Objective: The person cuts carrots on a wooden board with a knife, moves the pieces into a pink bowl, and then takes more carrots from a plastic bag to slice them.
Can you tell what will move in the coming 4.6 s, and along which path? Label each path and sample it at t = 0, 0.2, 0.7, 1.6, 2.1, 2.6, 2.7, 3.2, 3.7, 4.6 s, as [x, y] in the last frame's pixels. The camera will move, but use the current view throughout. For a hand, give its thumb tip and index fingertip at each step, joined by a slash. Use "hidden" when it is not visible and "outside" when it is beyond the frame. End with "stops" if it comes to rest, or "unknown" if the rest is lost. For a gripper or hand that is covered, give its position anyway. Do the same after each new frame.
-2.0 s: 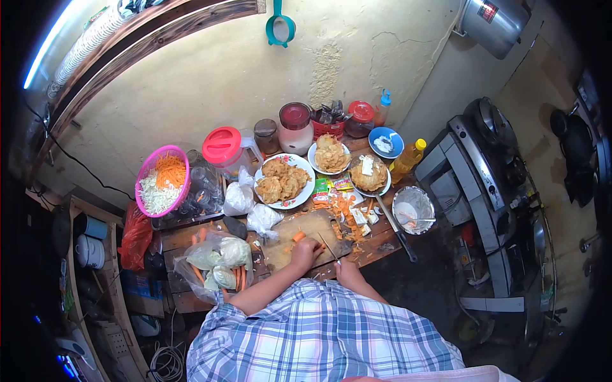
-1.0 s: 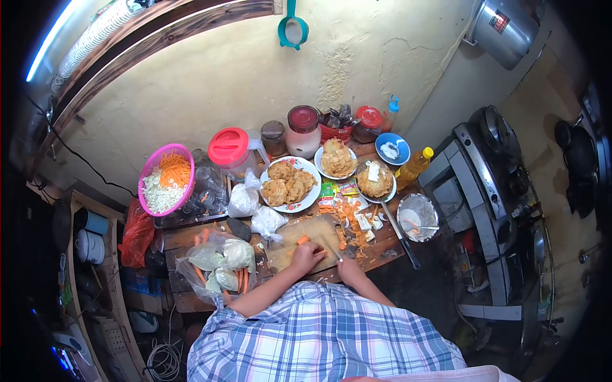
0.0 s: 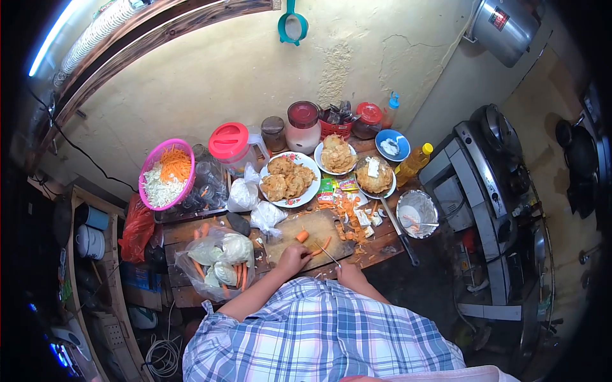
kitchen knife: [330, 256] [327, 254] [328, 256] [331, 260] [331, 261] [330, 266] [332, 265] [330, 268] [344, 258] [379, 226]
long carrot piece: [316, 252] [316, 252] [306, 251] [322, 244] [324, 245] [331, 250] [331, 249] [340, 253] [347, 254] [360, 236]
left hand: [310, 257]/[309, 253] [311, 257]/[309, 254] [302, 255]/[302, 250] [317, 249]/[322, 246] [317, 251]/[324, 249] [325, 255]/[331, 253] [325, 255]/[331, 253] [334, 261]/[339, 259] [341, 260]/[347, 259] [354, 241]/[360, 236]
right hand: [336, 268]/[342, 268] [334, 266]/[340, 267] [334, 262]/[338, 269] [356, 248]/[363, 255] [357, 248]/[363, 255] [355, 251]/[361, 257] [357, 250]/[363, 256] [357, 253]/[363, 259] [367, 247]/[371, 254] [399, 228]/[396, 240]

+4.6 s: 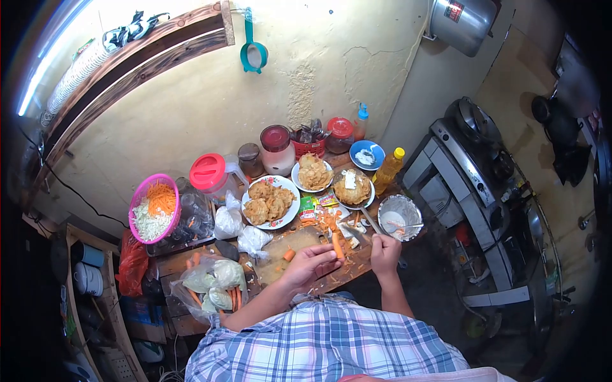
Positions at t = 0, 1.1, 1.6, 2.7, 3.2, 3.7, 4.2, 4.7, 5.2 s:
kitchen knife: [357, 235] [329, 269] [330, 269] [330, 259] [338, 235] [337, 252] [328, 265] [328, 265] [333, 252]
long carrot piece: [338, 246] [329, 251] [329, 254] [340, 258] [345, 256] [324, 242] [324, 249] [331, 252] [346, 262]
left hand: [332, 252]/[339, 247] [322, 258]/[331, 253] [325, 262]/[333, 256] [336, 269]/[340, 260] [340, 265]/[347, 260] [321, 248]/[328, 244] [318, 254]/[325, 250] [324, 257]/[330, 252] [341, 264]/[346, 260]
right hand: [376, 234]/[376, 245] [355, 252]/[362, 258] [359, 255]/[365, 261] [357, 247]/[358, 255] [363, 232]/[364, 241] [360, 239]/[363, 249] [355, 250]/[360, 257] [357, 253]/[362, 260] [359, 245]/[362, 254]

